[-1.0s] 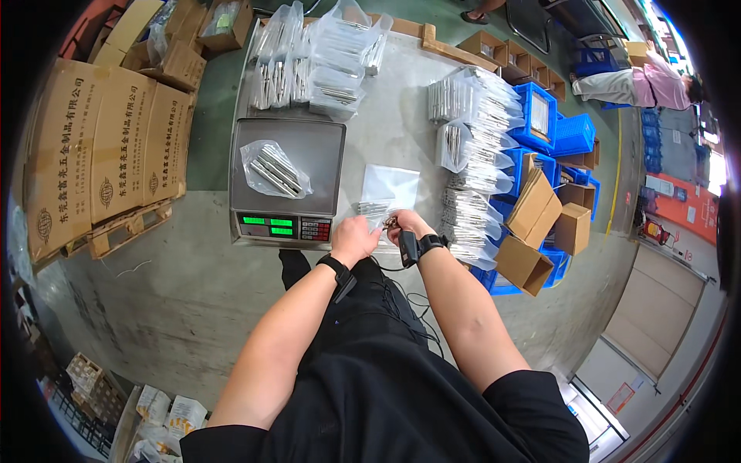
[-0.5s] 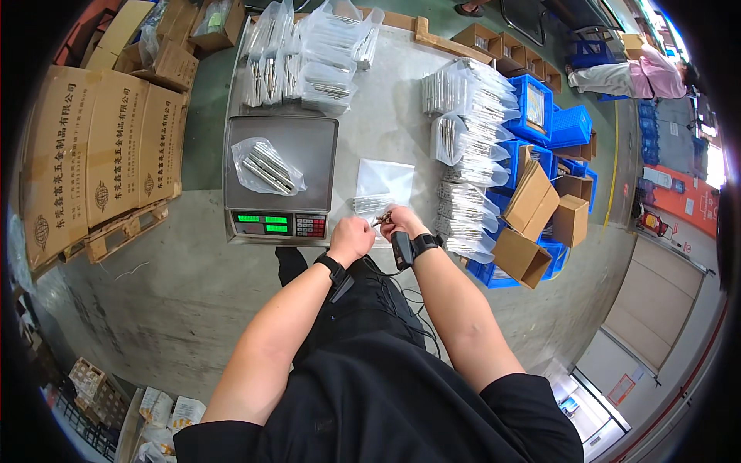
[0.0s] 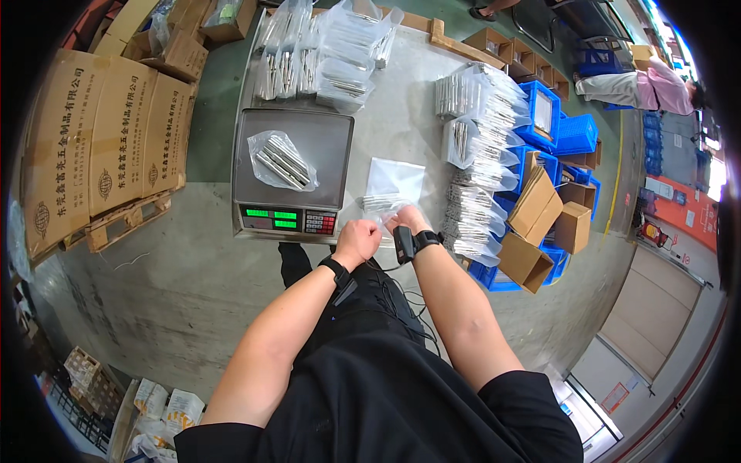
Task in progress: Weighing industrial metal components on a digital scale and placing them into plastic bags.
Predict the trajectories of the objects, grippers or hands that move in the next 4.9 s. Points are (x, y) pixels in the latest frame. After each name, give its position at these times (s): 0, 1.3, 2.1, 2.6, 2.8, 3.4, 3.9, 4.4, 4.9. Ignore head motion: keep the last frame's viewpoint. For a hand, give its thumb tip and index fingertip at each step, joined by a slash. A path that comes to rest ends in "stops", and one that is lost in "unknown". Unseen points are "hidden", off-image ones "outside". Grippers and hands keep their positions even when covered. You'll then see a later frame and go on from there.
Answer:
clear plastic bag of metal rods: (282, 161) (288, 165) (291, 157) (291, 157) (291, 157) (291, 157) (291, 157) (289, 163) (305, 157)
small bunch of metal rods: (388, 219) hidden (393, 215) (404, 222) (392, 209) hidden hidden hidden hidden
left hand: (378, 231)/(377, 235) (262, 285)/(261, 286) (251, 274)/(251, 280) (257, 273)/(258, 282) (257, 284)/(259, 293) (254, 274)/(258, 283) (222, 273)/(228, 282) (215, 278)/(219, 285) (215, 274)/(221, 282)
right hand: (394, 205)/(390, 202) (306, 154)/(312, 149) (395, 203)/(386, 201) (403, 213)/(397, 216) (390, 203)/(385, 205) (402, 207)/(409, 198) (284, 187)/(292, 149) (300, 163)/(317, 155) (320, 157)/(338, 163)

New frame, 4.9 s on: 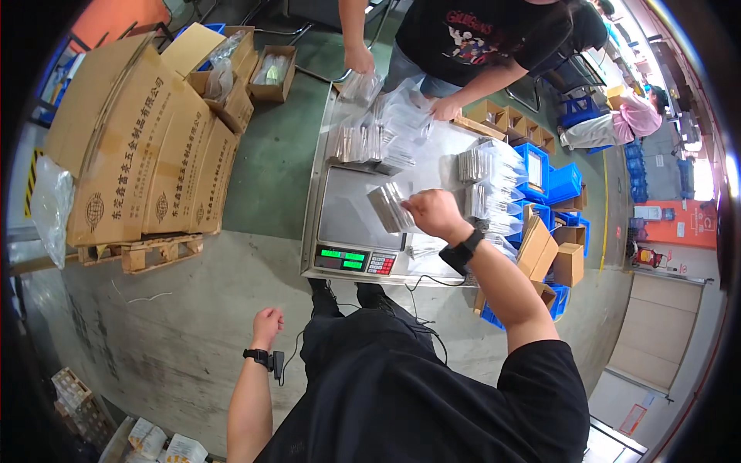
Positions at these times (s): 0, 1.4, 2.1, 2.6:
clear plastic bag of metal rods: (391, 207) (411, 116) (418, 123) (418, 123)
left hand: (278, 309)/(282, 316) (304, 351)/(310, 357) (305, 311)/(309, 319) (304, 327)/(309, 335)
right hand: (406, 207)/(416, 212) (414, 117)/(417, 125) (470, 216)/(483, 221) (479, 207)/(486, 213)

